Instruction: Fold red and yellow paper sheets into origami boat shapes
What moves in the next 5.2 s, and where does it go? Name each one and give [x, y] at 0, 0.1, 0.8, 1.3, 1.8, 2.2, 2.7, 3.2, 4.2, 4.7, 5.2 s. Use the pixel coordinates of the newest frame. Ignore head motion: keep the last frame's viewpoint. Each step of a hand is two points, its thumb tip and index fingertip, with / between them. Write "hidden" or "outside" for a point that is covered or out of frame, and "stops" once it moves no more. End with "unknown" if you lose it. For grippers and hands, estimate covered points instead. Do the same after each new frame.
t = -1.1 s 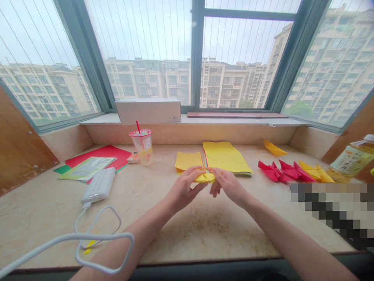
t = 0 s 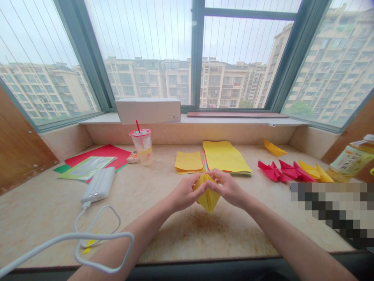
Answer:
yellow origami paper boat: [208, 194] [208, 193] [209, 181] [207, 169] [206, 167] [206, 168] [200, 168] [203, 168] [201, 176] [206, 174] [208, 181]
left hand: [209, 184]/[208, 184] [209, 184]/[207, 185] [201, 173]/[202, 173] [190, 167]/[190, 164] [188, 167]/[190, 164] [188, 167]/[193, 158] [199, 175]/[193, 159] [202, 180]/[196, 163] [203, 180]/[205, 173] [207, 180]/[206, 180] [207, 180]/[207, 187]
right hand: [206, 183]/[202, 179] [206, 183]/[203, 179] [218, 168]/[216, 166] [230, 159]/[228, 158] [233, 157]/[232, 156] [232, 158]/[232, 157] [228, 161]/[229, 161] [211, 180]/[206, 173] [208, 180]/[208, 175] [210, 176]/[215, 181] [210, 177]/[209, 185]

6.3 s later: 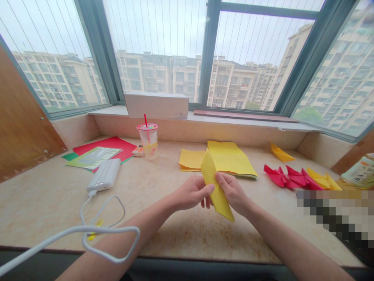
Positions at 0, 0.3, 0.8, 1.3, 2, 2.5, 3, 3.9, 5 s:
yellow origami paper boat: [215, 186] [217, 180] [215, 172] [212, 179] [208, 186] [208, 186] [207, 177] [213, 178] [215, 173]
left hand: [216, 187]/[215, 198] [214, 184]/[219, 186] [208, 171]/[204, 171] [216, 184]/[212, 174] [216, 184]/[221, 183] [217, 197]/[223, 192] [208, 182]/[215, 176] [211, 182]/[217, 176] [202, 172]/[206, 171]
right hand: [216, 174]/[212, 187] [222, 169]/[212, 182] [221, 171]/[214, 175] [221, 183]/[206, 180] [218, 181]/[211, 176] [218, 183]/[216, 183] [218, 186]/[212, 179] [216, 188]/[204, 184] [217, 201]/[222, 202]

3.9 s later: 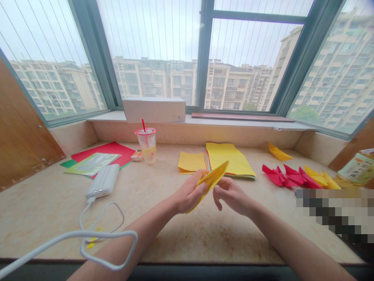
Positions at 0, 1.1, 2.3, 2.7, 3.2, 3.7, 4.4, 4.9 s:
yellow origami paper boat: [212, 180] [213, 175] [230, 158] [233, 160] [214, 177] [209, 188] stops
left hand: [209, 184]/[215, 178] [200, 175]/[204, 173] [201, 177]/[204, 178] [201, 178]/[204, 180] [203, 177]/[204, 180] [208, 182]/[210, 173] [212, 186]/[215, 174] [210, 183]/[212, 170]
right hand: [214, 190]/[203, 187] [216, 203]/[220, 204] [215, 179]/[219, 175] [216, 179]/[214, 186] [215, 189]/[215, 196] [214, 199]/[210, 199] [214, 202]/[205, 202] [215, 198]/[207, 198]

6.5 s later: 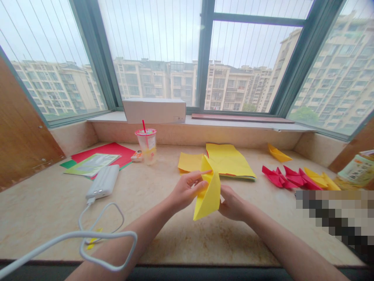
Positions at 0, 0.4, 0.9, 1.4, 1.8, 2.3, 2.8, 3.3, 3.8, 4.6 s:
yellow origami paper boat: [208, 190] [208, 191] [207, 187] [208, 191] [208, 192] [208, 192] [211, 188] [201, 176] [205, 189] [205, 197]
left hand: [208, 184]/[212, 177] [209, 181]/[214, 184] [207, 177]/[212, 176] [210, 185]/[212, 176] [211, 183]/[218, 185] [209, 187]/[213, 173] [208, 181]/[212, 173] [200, 171]/[200, 165] [203, 180]/[206, 182] [197, 177]/[199, 175]
right hand: [212, 201]/[206, 200] [212, 201]/[208, 203] [212, 199]/[208, 198] [213, 201]/[206, 202] [212, 200]/[208, 203] [216, 197]/[207, 197] [212, 194]/[205, 193] [216, 179]/[209, 176] [212, 183]/[208, 173] [209, 190]/[202, 187]

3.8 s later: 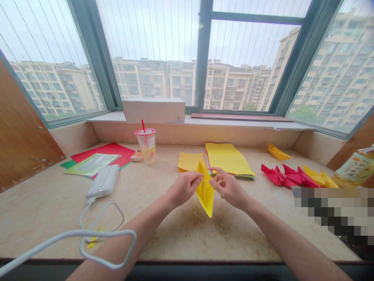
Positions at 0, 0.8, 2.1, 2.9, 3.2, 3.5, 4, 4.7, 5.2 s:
yellow origami paper boat: [205, 188] [206, 196] [203, 199] [204, 190] [205, 190] [202, 189] [207, 189] [208, 177] [267, 133]
left hand: [202, 179]/[206, 181] [197, 175]/[199, 174] [197, 198]/[200, 198] [200, 192]/[195, 198] [200, 192]/[195, 198] [198, 190]/[194, 197] [197, 183]/[196, 187] [189, 168]/[192, 169] [197, 174]/[194, 181]
right hand: [211, 181]/[208, 171] [208, 189]/[202, 186] [213, 181]/[207, 180] [213, 181]/[206, 179] [213, 182]/[206, 180] [212, 183]/[206, 183] [211, 200]/[204, 189] [211, 187]/[208, 186] [244, 150]/[243, 150]

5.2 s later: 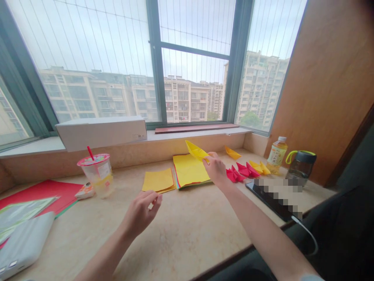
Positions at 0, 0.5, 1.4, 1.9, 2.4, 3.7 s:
yellow origami paper boat: [198, 152] [225, 148] [221, 148] [223, 145] [230, 148] [230, 148]
golden yellow origami boat: [233, 154] [233, 154] [233, 154] [233, 154] [231, 151] [232, 146]
right hand: [205, 160]/[205, 160] [229, 156]/[231, 157] [224, 157]/[226, 155] [220, 156]/[221, 152] [234, 156]/[236, 154] [239, 148]/[237, 148]

